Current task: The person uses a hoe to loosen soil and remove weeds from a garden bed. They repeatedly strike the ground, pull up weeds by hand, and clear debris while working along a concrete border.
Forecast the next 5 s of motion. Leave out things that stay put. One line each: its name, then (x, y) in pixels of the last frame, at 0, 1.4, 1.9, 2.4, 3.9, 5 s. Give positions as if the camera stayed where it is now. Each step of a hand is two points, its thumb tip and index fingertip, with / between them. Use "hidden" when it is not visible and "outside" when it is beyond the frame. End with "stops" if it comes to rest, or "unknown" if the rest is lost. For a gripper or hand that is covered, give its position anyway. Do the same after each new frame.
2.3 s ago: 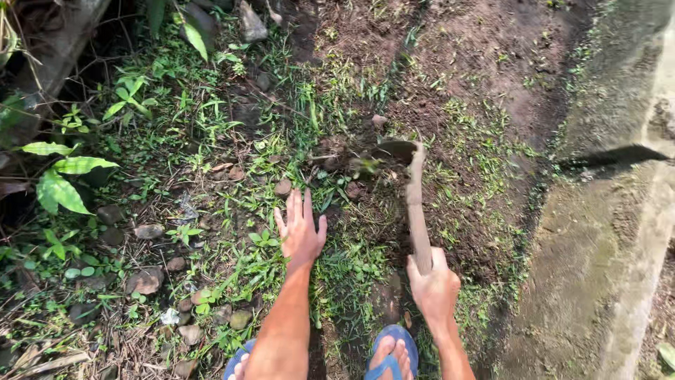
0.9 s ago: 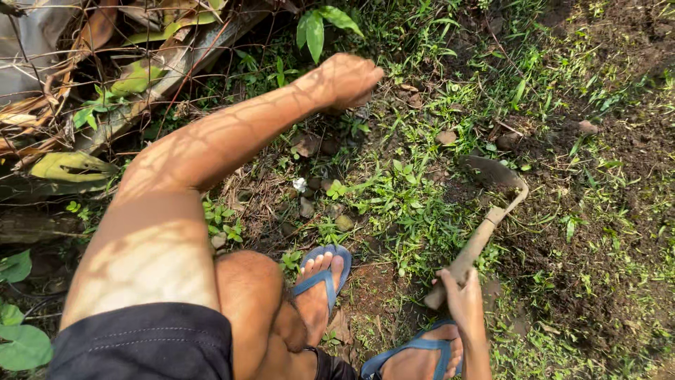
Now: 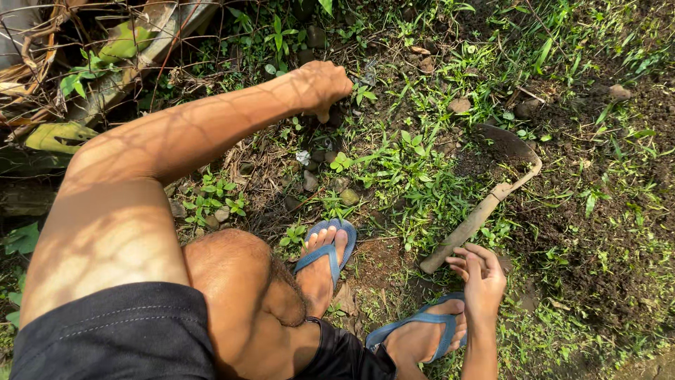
short wooden-handled hoe: (488, 205) (502, 207) (503, 205) (509, 181) (545, 127) (586, 219)
left hand: (329, 122)/(330, 98) (328, 188)/(333, 180) (313, 178)/(316, 168) (511, 186)/(485, 203) (599, 126)/(564, 138) outside/(660, 246)
right hand: (472, 254)/(468, 245) (470, 239)/(472, 236) (468, 238)/(469, 239) (481, 204)/(496, 192) (641, 201)/(654, 208) outside

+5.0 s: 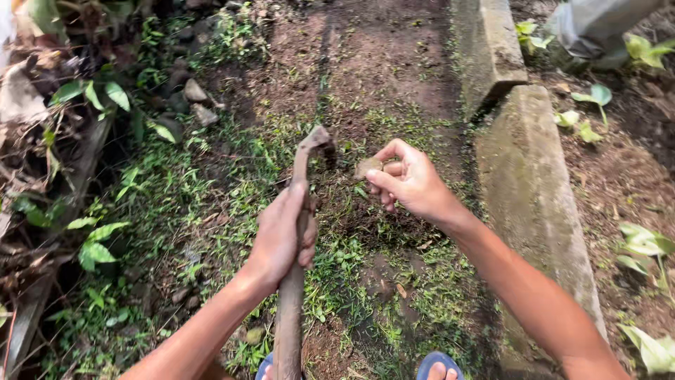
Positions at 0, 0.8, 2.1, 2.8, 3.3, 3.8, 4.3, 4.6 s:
short wooden-handled hoe: (296, 227) (303, 221) (257, 175) (257, 189) (251, 192) (246, 193) (242, 192) (247, 198)
small flat brown stone: (369, 168) (414, 146) (358, 241) (328, 237) (326, 245) (316, 232) (362, 175) (316, 236)
left hand: (300, 185)/(314, 210) (324, 229)/(322, 213) (232, 137)/(254, 149) (238, 153)/(259, 161) (223, 152)/(247, 168) (228, 156)/(245, 170) (223, 157)/(242, 169) (222, 158)/(240, 169)
right hand: (370, 174)/(374, 166) (419, 157)/(414, 133) (343, 223)/(356, 246) (340, 249)/(331, 227) (336, 254)/(331, 234) (326, 241)/(323, 224) (368, 182)/(378, 170) (324, 247)/(324, 228)

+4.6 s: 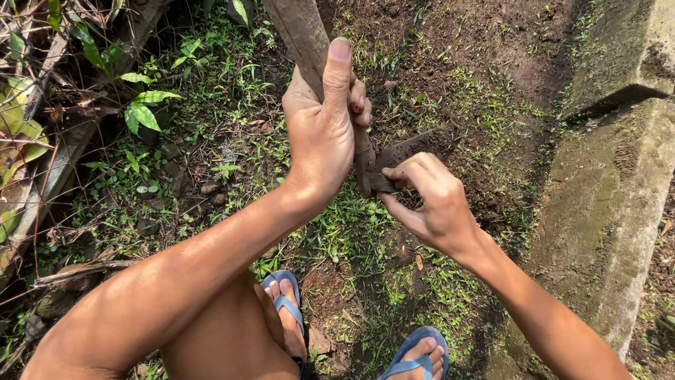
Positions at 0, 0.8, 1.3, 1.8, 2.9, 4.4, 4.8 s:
short wooden-handled hoe: (343, 111) (352, 107) (353, 112) (357, 113) (348, 112) (334, 92) (399, 106)
small flat brown stone: (382, 182) (411, 167) (487, 120) (417, 153) (382, 177) (399, 220) (368, 211)
left hand: (340, 50)/(344, 74) (358, 60)/(361, 78) (350, 56)/(353, 75) (355, 61)/(360, 83) (340, 56)/(351, 93) (298, 60)/(343, 108) (394, 118)/(402, 119)
right hand: (385, 195)/(394, 176) (419, 180)/(431, 164) (482, 125)/(501, 118) (420, 164)/(434, 151) (380, 188)/(388, 168) (409, 214)/(398, 212) (381, 172)/(360, 200)

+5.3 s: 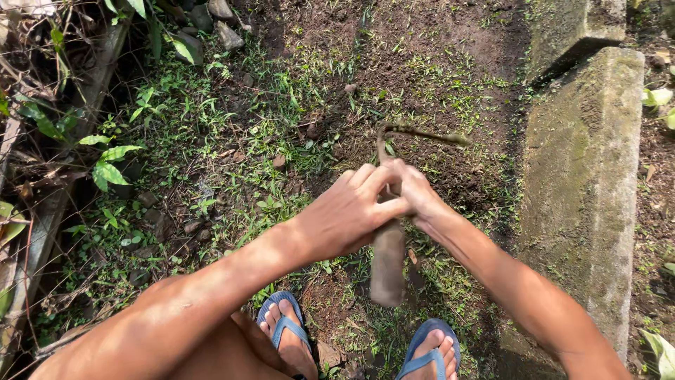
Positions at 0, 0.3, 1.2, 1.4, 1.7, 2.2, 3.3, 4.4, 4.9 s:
short wooden-handled hoe: (388, 201) (400, 187) (316, 157) (308, 157) (309, 157) (312, 160) (318, 161) (314, 164) (323, 177)
small flat brown stone: hidden hidden (439, 189) (433, 182) (450, 179) (403, 172) (415, 166) (412, 150) (431, 199)
left hand: (383, 232)/(403, 203) (386, 194)/(372, 171) (335, 159)/(311, 173) (332, 161)/(308, 166) (336, 162)/(310, 165) (346, 169)/(309, 165) (353, 165)/(326, 166) (355, 175)/(321, 171) (361, 184)/(321, 188)
right hand: (393, 163)/(383, 173) (400, 168)/(398, 177) (435, 195)/(433, 180) (431, 191)/(432, 169) (448, 191)/(457, 159) (409, 181)/(416, 160) (416, 180)/(411, 155) (416, 158)/(424, 139) (437, 206)/(441, 186)

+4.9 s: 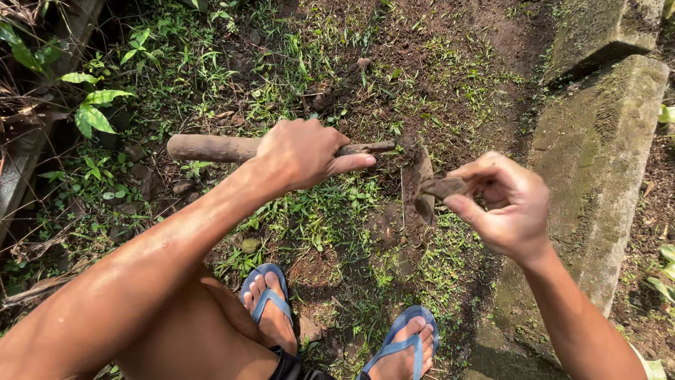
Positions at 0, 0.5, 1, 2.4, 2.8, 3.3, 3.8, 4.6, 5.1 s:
short wooden-handled hoe: (331, 151) (326, 160) (330, 153) (329, 150) (317, 124) (311, 114) (308, 90) (300, 81) (292, 92)
small flat brown stone: (444, 188) (424, 141) (451, 175) (427, 174) (402, 189) (391, 193) (432, 151) (435, 162) (421, 155)
left hand: (371, 164)/(326, 163) (373, 182)/(330, 172) (373, 171)/(328, 163) (371, 167)/(329, 158) (358, 141)/(312, 132) (351, 128)/(305, 121) (348, 104)/(300, 95) (342, 90)/(292, 90) (338, 108)/(292, 101)
right hand: (450, 197)/(457, 176) (427, 150)/(437, 140) (456, 184)/(467, 169) (431, 186)/(442, 166) (407, 200)/(413, 178) (397, 205)/(398, 183) (436, 162)/(444, 141) (436, 175)/(443, 156) (423, 166)/(426, 147)

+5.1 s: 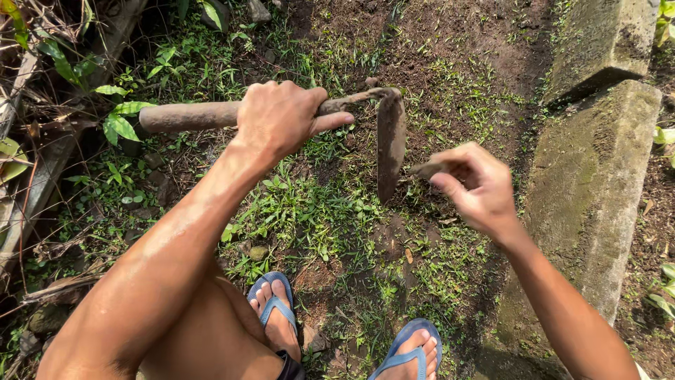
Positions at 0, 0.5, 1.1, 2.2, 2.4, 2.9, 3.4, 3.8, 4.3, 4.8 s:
short wooden-handled hoe: (308, 109) (326, 130) (318, 119) (234, 79) (266, 92) (358, 128) (374, 59) (354, 52) (357, 108) (378, 59)
small flat brown stone: (427, 169) (439, 138) (398, 199) (241, 172) hidden hidden hidden hidden hidden hidden
left hand: (350, 124)/(307, 117) (371, 150)/(322, 140) (362, 136)/(317, 125) (245, 6)/(242, 66) (239, 24)/(270, 73) (332, 150)/(314, 138) (256, 166)/(229, 139) (256, 176)/(233, 150) stops
right hand: (429, 179)/(432, 162) (442, 148)/(451, 133) (404, 206)/(408, 185) (303, 206)/(298, 176) (305, 159)/(289, 154) (353, 176)/(359, 178) (362, 59)/(360, 75) (346, 44)/(345, 67) (349, 124)/(350, 139) (372, 60)/(367, 78)

